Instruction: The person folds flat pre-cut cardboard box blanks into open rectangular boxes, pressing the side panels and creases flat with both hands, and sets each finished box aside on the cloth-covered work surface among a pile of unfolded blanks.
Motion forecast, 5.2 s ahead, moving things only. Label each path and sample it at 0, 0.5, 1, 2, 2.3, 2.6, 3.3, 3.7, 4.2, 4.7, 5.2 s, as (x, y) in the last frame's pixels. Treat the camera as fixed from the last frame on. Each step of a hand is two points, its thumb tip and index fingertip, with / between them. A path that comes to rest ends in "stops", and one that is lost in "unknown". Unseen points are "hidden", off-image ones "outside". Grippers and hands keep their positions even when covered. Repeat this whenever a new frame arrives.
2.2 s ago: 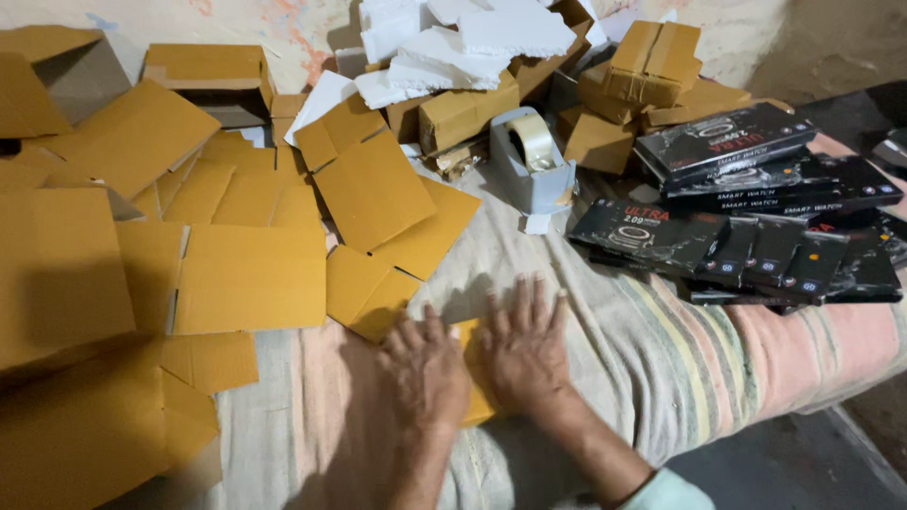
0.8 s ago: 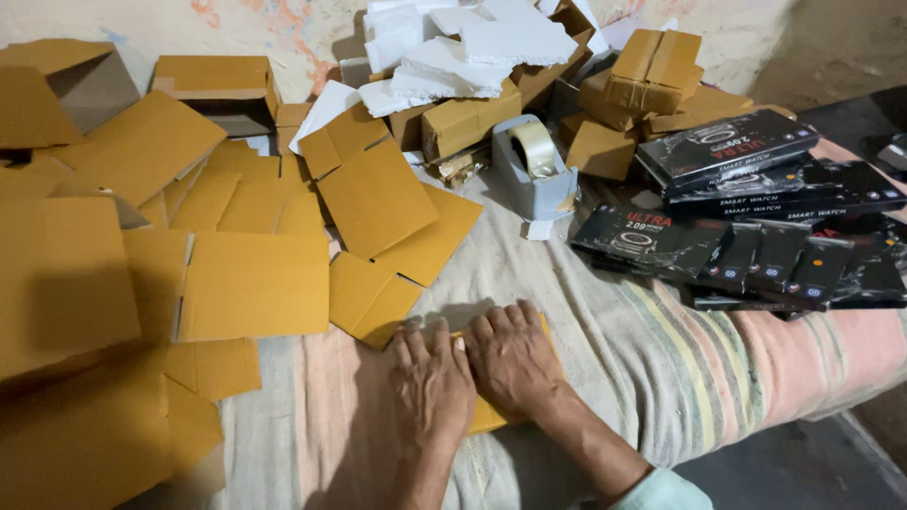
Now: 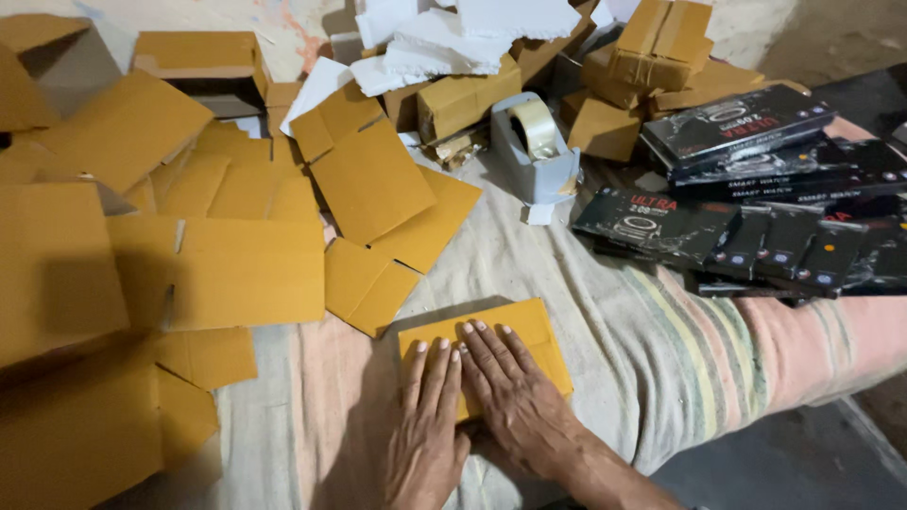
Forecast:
left hand: (467, 435)/(450, 352) (480, 424)/(442, 342) (454, 426)/(426, 342) (442, 365)/(417, 322) (449, 340)/(418, 308) (445, 304)/(437, 314) (448, 305)/(436, 316) (407, 295)/(414, 300) (451, 302)/(435, 326) (462, 309)/(438, 323) (499, 426)/(460, 318)
right hand: (471, 437)/(463, 345) (518, 405)/(497, 318) (531, 404)/(515, 312) (492, 356)/(501, 300) (474, 337)/(489, 284) (456, 324)/(466, 315) (471, 306)/(487, 311) (419, 338)/(419, 324) (496, 307)/(506, 304) (458, 329)/(468, 313) (464, 393)/(481, 309)

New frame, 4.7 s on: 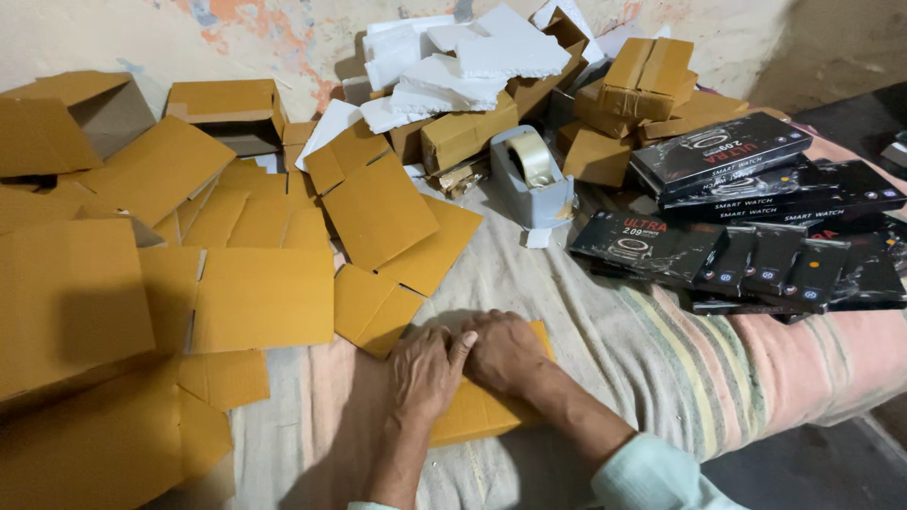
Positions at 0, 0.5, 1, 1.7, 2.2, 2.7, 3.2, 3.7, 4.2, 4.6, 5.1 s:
left hand: (467, 333)/(445, 347) (505, 447)/(465, 342) (475, 453)/(441, 361) (473, 447)/(448, 369) (471, 444)/(446, 372) (431, 369)/(407, 344) (468, 329)/(444, 332) (451, 324)/(442, 341) (453, 321)/(444, 329) (467, 376)/(452, 338) (458, 448)/(426, 365)
right hand: (465, 353)/(474, 337) (470, 415)/(486, 333) (526, 440)/(499, 340) (542, 416)/(513, 352) (513, 425)/(509, 355) (529, 373)/(536, 332) (505, 332)/(520, 310) (470, 335)/(482, 333) (469, 333)/(482, 329) (465, 398)/(468, 334) (517, 427)/(507, 334)

